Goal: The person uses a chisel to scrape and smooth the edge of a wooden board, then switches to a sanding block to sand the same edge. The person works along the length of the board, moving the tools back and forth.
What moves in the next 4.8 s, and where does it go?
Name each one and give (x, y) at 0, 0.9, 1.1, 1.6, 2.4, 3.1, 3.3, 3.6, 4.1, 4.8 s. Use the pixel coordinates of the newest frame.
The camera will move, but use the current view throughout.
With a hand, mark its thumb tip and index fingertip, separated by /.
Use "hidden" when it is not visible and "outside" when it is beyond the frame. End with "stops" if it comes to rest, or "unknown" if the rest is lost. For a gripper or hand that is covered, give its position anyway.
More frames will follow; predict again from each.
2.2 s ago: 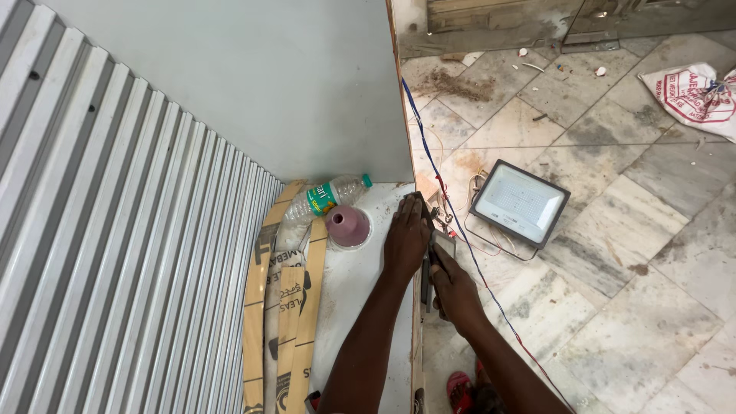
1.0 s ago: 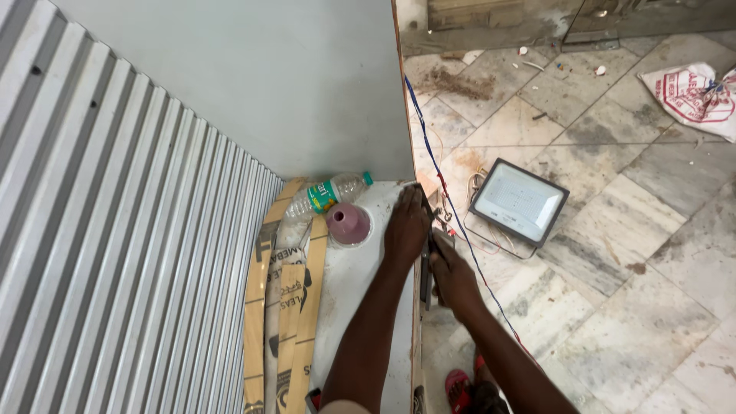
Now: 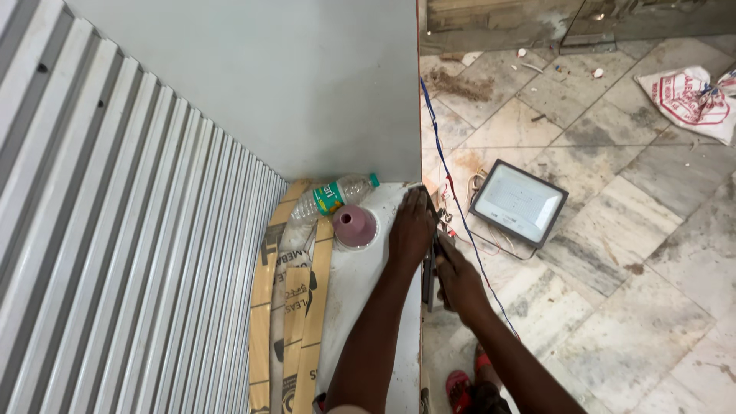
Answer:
wide steel chisel with dark handle: (436, 235) (439, 241) (438, 226) (436, 232) (502, 373) (463, 292) (430, 302) (426, 298) (444, 284) (442, 286)
left hand: (429, 217)/(422, 197) (431, 215)/(426, 194) (432, 211)/(425, 192) (430, 210)/(424, 191) (453, 319)/(455, 318) (499, 327)/(503, 330) (466, 334)/(464, 341) (460, 321)/(460, 330) (464, 312)/(456, 315) (463, 322)/(443, 295)
right hand: (439, 266)/(442, 243) (443, 265)/(444, 242) (442, 257)/(445, 233) (438, 260)/(442, 239) outside (466, 260)/(454, 260) (455, 238)/(429, 211) (456, 238)/(425, 217) (438, 250)/(440, 263) (428, 245)/(437, 258)

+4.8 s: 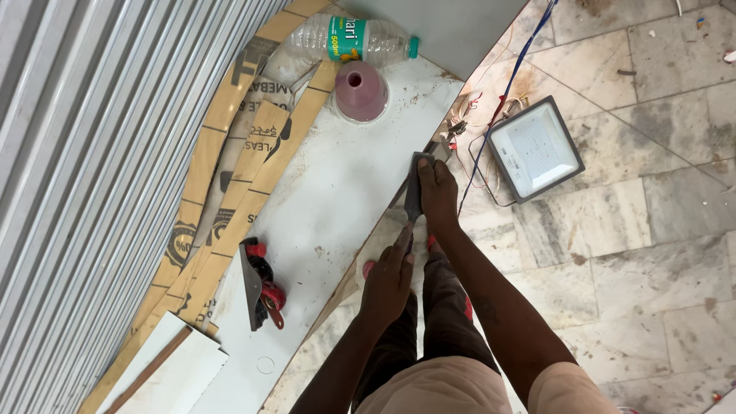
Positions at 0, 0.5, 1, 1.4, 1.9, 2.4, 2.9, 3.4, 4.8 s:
wide steel chisel with dark handle: (413, 210) (415, 195) (416, 201) (414, 207) (426, 179) (429, 175) (429, 182) (431, 175) (432, 169)
left hand: (412, 256)/(408, 222) (411, 247)/(408, 213) (412, 251)/(410, 218) (414, 247)/(411, 212) (422, 228)/(419, 193) (425, 228)/(422, 194) (423, 231)/(421, 192) (425, 228)/(424, 195) (430, 210)/(426, 184)
right hand: (423, 160)/(425, 178) (427, 151)/(424, 165) (427, 155)/(422, 170) (429, 147)/(426, 149) (439, 131)/(433, 137) (441, 132)/(437, 142) (442, 130)/(434, 137) (443, 131)/(438, 138) (450, 112)/(440, 124)

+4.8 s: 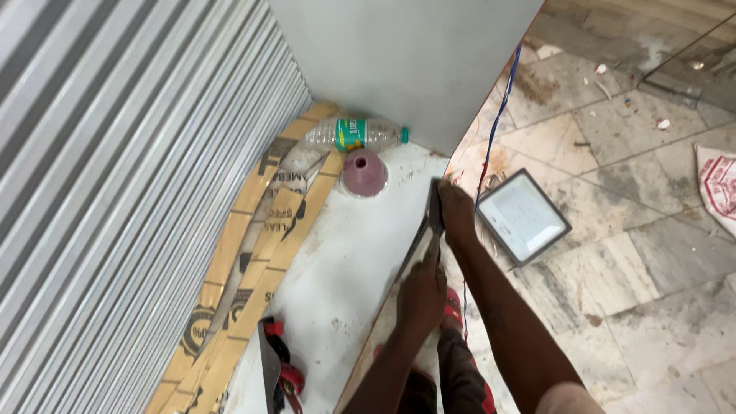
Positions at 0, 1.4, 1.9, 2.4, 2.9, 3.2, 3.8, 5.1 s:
wide steel chisel with dark handle: (436, 230) (443, 215) (444, 215) (445, 208) (420, 255) (397, 331) (492, 242) (494, 169)
left hand: (441, 265)/(433, 243) (447, 249)/(440, 218) (449, 250)/(441, 222) (448, 249)/(440, 218) (436, 305)/(429, 286) (447, 374)/(430, 349) (449, 257)/(455, 258) (450, 192)/(455, 190)
right hand: (443, 181)/(435, 192) (449, 168)/(444, 186) (450, 168)/(444, 183) (450, 169)/(445, 184) (411, 241)/(413, 236) (424, 395)/(418, 353) (535, 274)/(519, 251) (541, 161)/(511, 156)

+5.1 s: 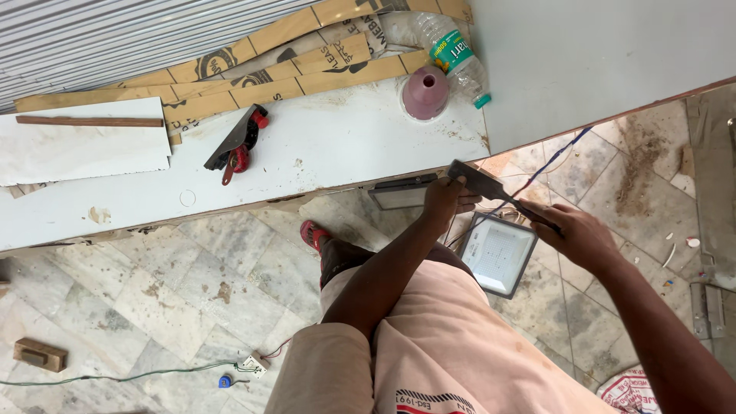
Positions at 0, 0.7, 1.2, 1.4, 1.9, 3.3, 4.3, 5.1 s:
wide steel chisel with dark handle: (501, 195) (500, 198) (506, 194) (511, 191) (500, 184) (493, 179) (496, 209) (486, 198)
left hand: (460, 176)/(466, 180) (462, 182)/(471, 189) (465, 177)/(472, 184) (467, 177)/(474, 184) (460, 172)/(466, 178) (457, 170)/(465, 177) (441, 213)/(437, 203) (444, 203)/(438, 208)
right hand: (529, 225)/(519, 200) (534, 232)/(524, 206) (540, 223)/(530, 199) (542, 221)/(530, 196) (535, 211)/(522, 187) (535, 207)/(520, 182) (525, 246)/(529, 222) (514, 241)/(514, 212)

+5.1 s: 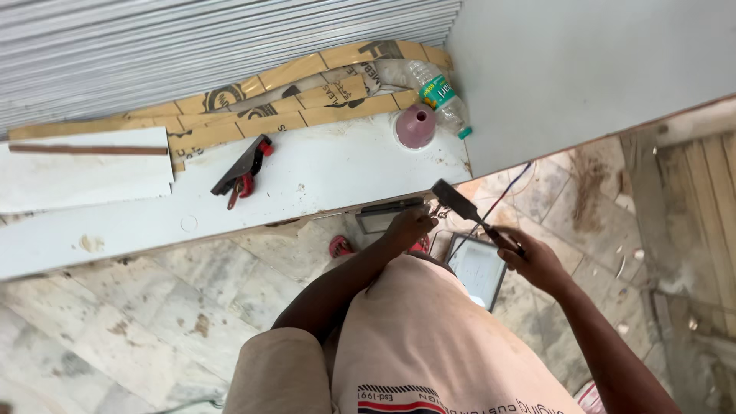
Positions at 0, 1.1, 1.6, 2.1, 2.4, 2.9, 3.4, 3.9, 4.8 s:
wide steel chisel with dark handle: (474, 215) (488, 201) (485, 197) (463, 197) (451, 197) (447, 198) (455, 201) (440, 200) (448, 204)
left hand: (436, 222)/(429, 226) (453, 189)/(453, 191) (449, 187)/(448, 192) (436, 188)/(438, 195) (422, 190)/(426, 192) (417, 191)/(420, 196) (424, 193)/(426, 195) (416, 194)/(421, 196) (419, 197)/(423, 198)
right hand: (500, 251)/(499, 226) (525, 218)/(508, 204) (521, 214)/(503, 200) (509, 215)/(489, 200) (494, 214)/(474, 200) (486, 215)/(467, 200) (491, 220)/(471, 205) (483, 223)/(463, 207) (487, 225)/(467, 209)

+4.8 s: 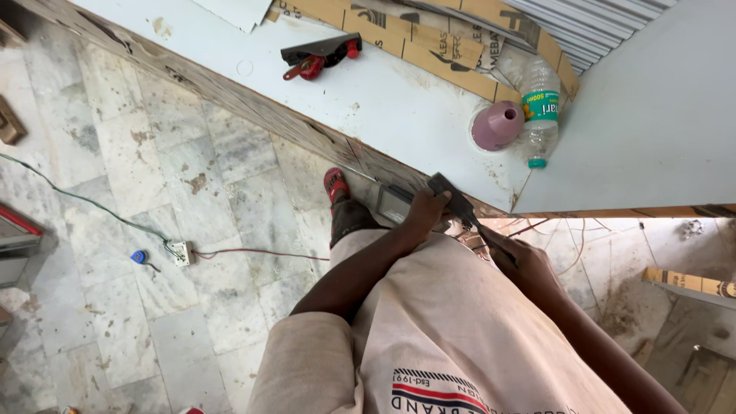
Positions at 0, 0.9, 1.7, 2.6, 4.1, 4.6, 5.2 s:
wide steel chisel with dark handle: (470, 217) (461, 216) (463, 219) (453, 199) (461, 209) (453, 197) (377, 94)
left hand: (449, 196)/(452, 201) (441, 188)/(443, 193) (442, 190)/(444, 195) (437, 183)/(440, 192) (434, 181)/(437, 184) (432, 174)/(435, 178) (312, 45)/(322, 53)
right hand: (492, 255)/(485, 229) (474, 249)/(473, 224) (481, 249)/(476, 224) (478, 241)/(472, 216) (482, 238)/(472, 214) (475, 229)/(470, 206) (404, 130)/(413, 112)

